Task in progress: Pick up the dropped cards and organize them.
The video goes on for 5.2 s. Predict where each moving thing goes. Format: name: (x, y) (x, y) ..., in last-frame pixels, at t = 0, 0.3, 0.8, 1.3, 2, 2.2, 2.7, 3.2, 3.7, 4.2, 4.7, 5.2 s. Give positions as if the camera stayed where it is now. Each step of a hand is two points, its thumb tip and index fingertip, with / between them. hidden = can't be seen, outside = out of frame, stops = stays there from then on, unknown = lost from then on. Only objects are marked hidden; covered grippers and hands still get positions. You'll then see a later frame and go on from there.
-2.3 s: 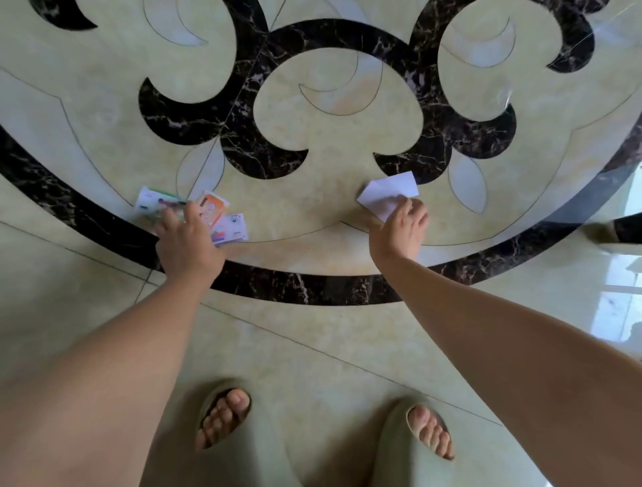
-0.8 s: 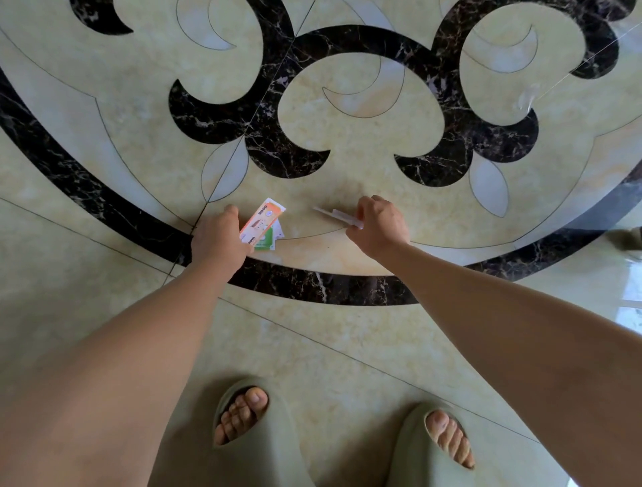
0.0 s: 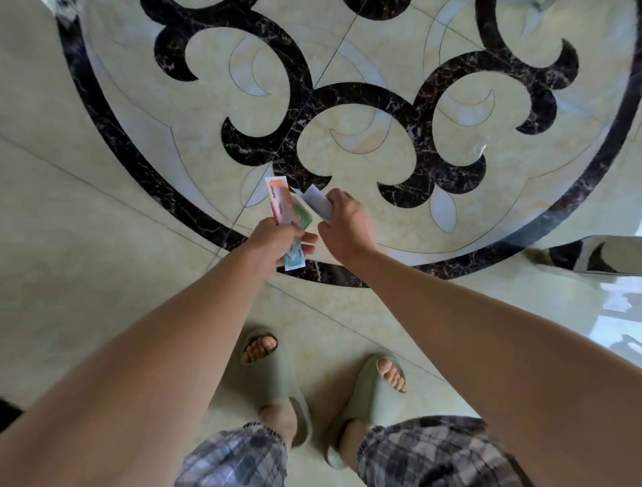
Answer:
bunch of multicolored play money: (287, 219) (267, 162) hidden hidden hidden hidden hidden hidden hidden hidden hidden hidden
bunch of pale blue play money: (318, 202) (302, 175) hidden hidden hidden hidden hidden hidden hidden hidden hidden hidden
left hand: (303, 231)/(306, 225) (327, 187)/(343, 174) unknown
right hand: (326, 226)/(325, 213) (336, 195)/(325, 164) unknown

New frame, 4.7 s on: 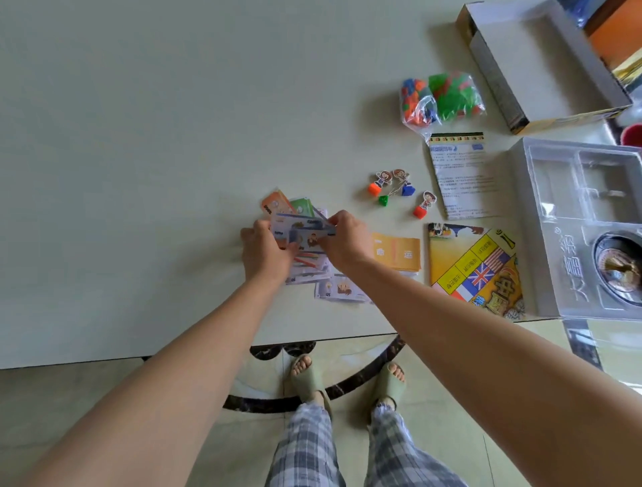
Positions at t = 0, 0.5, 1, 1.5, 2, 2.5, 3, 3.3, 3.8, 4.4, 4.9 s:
black toy roulette wheel: (624, 269) (624, 269) (624, 269) (624, 269) (627, 271) (624, 272) (626, 272) (619, 272) (622, 272) outside (582, 218)
small white die: (616, 277) (616, 277) (616, 277) (616, 277) (616, 277) (611, 267) (607, 267) (602, 266) (613, 265) hidden hidden
left hand: (297, 235)/(272, 228) (282, 237)/(267, 217) (393, 222)/(396, 216) (622, 266)/(627, 262) (605, 265)/(597, 263) (607, 264)/(594, 262) (607, 270)/(592, 260) (604, 273)/(590, 256) (625, 266)/(613, 250) (616, 209)/(634, 204) (562, 218)/(560, 232)
right hand: (326, 238)/(332, 224) (337, 241)/(338, 221) (459, 226)/(446, 217) outside outside outside outside outside outside outside (641, 219)/(619, 235)

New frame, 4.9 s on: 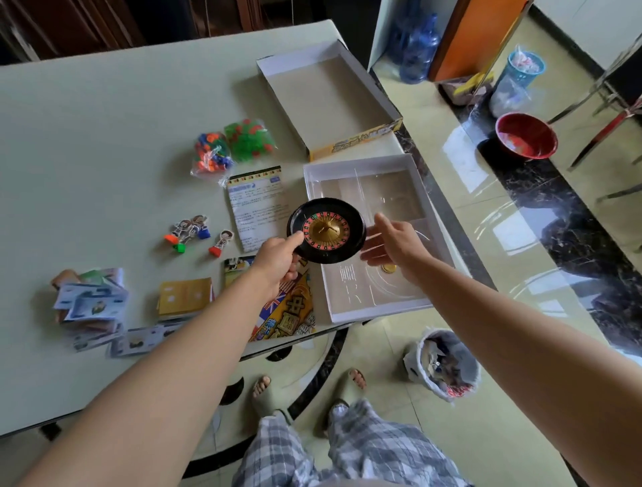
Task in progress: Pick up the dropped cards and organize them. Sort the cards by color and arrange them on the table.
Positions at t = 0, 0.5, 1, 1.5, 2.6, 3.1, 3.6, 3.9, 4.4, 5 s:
black toy roulette wheel: (326, 230) (301, 240) (286, 238) (180, 249) (131, 234) stops
gold coin: (388, 267) (383, 266) hidden hidden hidden hidden hidden hidden (69, 255) (69, 255)
left hand: (302, 235)/(303, 248) (277, 244)/(277, 256) (261, 244)/(264, 257) (138, 254)/(144, 278) (26, 279)/(27, 268) (27, 273)/(31, 258) (33, 272)/(39, 260) (44, 247)/(55, 236) (195, 276)/(203, 266) (191, 300)/(190, 276)
right hand: (374, 220)/(365, 237) (387, 272)/(386, 269) (349, 218)/(343, 213) (208, 243)/(213, 252) (139, 208)/(142, 208) (61, 255)/(53, 251) (53, 244)/(56, 244) (104, 218)/(96, 218) (273, 281)/(280, 249) (287, 270)/(286, 244)

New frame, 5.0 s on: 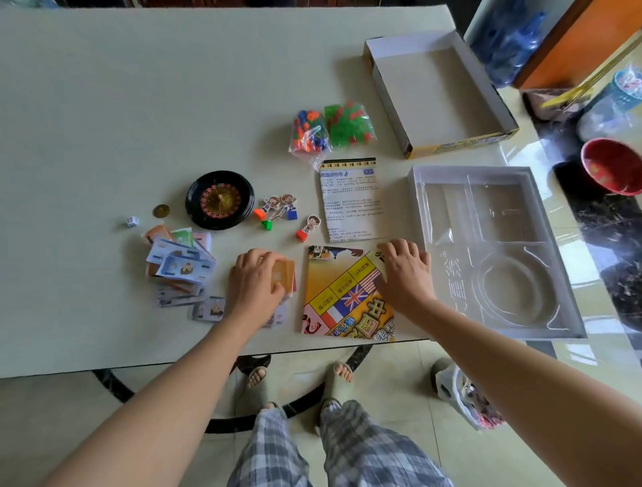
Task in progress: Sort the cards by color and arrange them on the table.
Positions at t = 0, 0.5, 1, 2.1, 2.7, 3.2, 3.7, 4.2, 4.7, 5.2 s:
stack of yellow cards: (283, 275) (260, 276) (267, 277) (264, 265) (281, 263) (219, 245) (95, 287) (47, 300) (57, 281) (28, 271)
stack of white cards: hidden hidden hidden hidden (278, 257) (190, 231) (47, 288) outside outside outside
stack of red cards: hidden hidden hidden hidden (278, 254) (208, 279) (125, 309) (28, 345) (16, 327) hidden
left hand: (277, 282)/(279, 257) (238, 286)/(244, 257) (250, 286)/(257, 246) (254, 268)/(257, 256) (269, 268)/(267, 251) (208, 237)/(226, 227) (75, 292)/(90, 279) (17, 307)/(28, 298) (16, 288)/(19, 278) outside
right hand: (376, 271)/(378, 243) (267, 284)/(269, 248) (256, 292)/(271, 254) (272, 270)/(272, 258) (280, 267)/(285, 256) (211, 256)/(223, 248) (91, 292)/(104, 297) (32, 298)/(44, 301) (51, 276)/(55, 273) (11, 268)/(11, 265)

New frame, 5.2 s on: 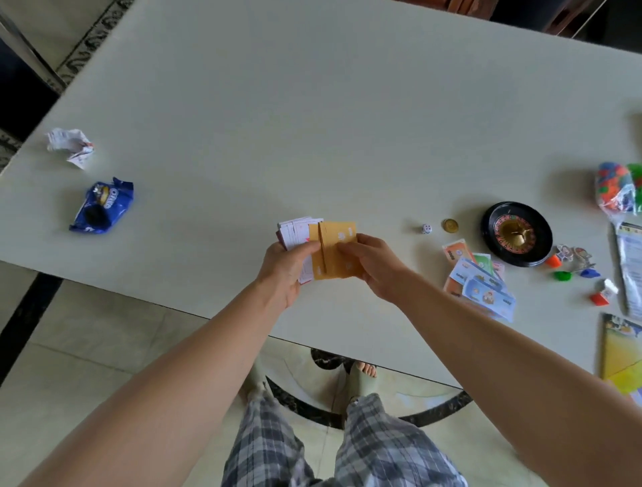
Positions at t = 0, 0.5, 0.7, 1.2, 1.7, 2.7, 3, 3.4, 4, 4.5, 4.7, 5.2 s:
stack of yellow cards: (334, 249) (251, 231) (230, 231) (238, 244) (222, 242) (202, 215) (161, 208) (143, 213) (123, 217) stops
stack of white cards: (297, 241) (202, 230) (196, 232) (179, 237) (179, 241) (138, 219) (92, 201) (98, 223) (54, 225) (143, 221) (172, 225) (200, 228)
stack of red cards: hidden hidden hidden hidden hidden hidden hidden hidden hidden (118, 243) (138, 236) (163, 236)
left hand: (320, 245)/(317, 234) (214, 223)/(216, 221) (207, 227)/(215, 224) (202, 237)/(200, 231) (191, 244)/(197, 237) (145, 222)/(144, 223) (92, 209)/(94, 213) (110, 229)/(105, 232) (57, 216)/(83, 218) (136, 220)/(146, 213) (163, 223)/(172, 217) (191, 226)/(197, 221)
right hand: (341, 246)/(335, 242) (255, 231)/(257, 234) (222, 223)/(233, 230) (232, 242)/(232, 233) (240, 244)/(235, 235) (210, 226)/(201, 224) (166, 216)/(158, 212) (138, 224)/(157, 205) (130, 228)/(142, 211) (138, 207)/(155, 219) (180, 220)/(184, 219) (210, 225)/(211, 223)

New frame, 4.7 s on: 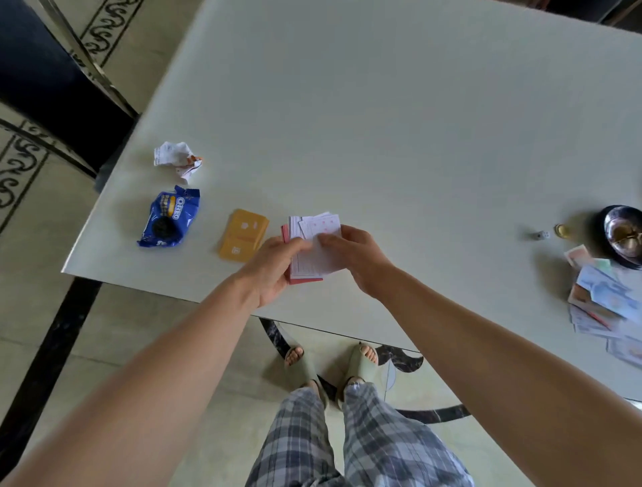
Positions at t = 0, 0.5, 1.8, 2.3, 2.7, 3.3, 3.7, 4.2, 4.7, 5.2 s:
stack of white cards: (315, 245) (343, 247) (380, 257) (397, 241) (412, 251) (385, 258) (404, 266) (397, 260) (349, 257) (281, 239)
stack of red cards: (288, 259) (314, 258) (348, 263) (349, 256) (375, 256) (370, 252) (367, 258) (363, 255) (314, 234) (238, 228)
left hand: (312, 245)/(321, 238) (340, 247)/(348, 241) (364, 252)/(376, 252) (355, 236)/(370, 237) (406, 251)/(403, 247) (388, 266)/(388, 254) (386, 261)/(382, 251) (382, 259)/(382, 260) (332, 238)/(321, 252) (245, 235)/(250, 238)
right hand: (321, 239)/(316, 237) (350, 243)/(343, 239) (384, 251)/(371, 244) (406, 237)/(390, 231) (408, 248)/(403, 250) (396, 259)/(387, 250) (413, 277)/(410, 252) (410, 267)/(402, 261) (354, 253)/(350, 250) (288, 243)/(296, 234)

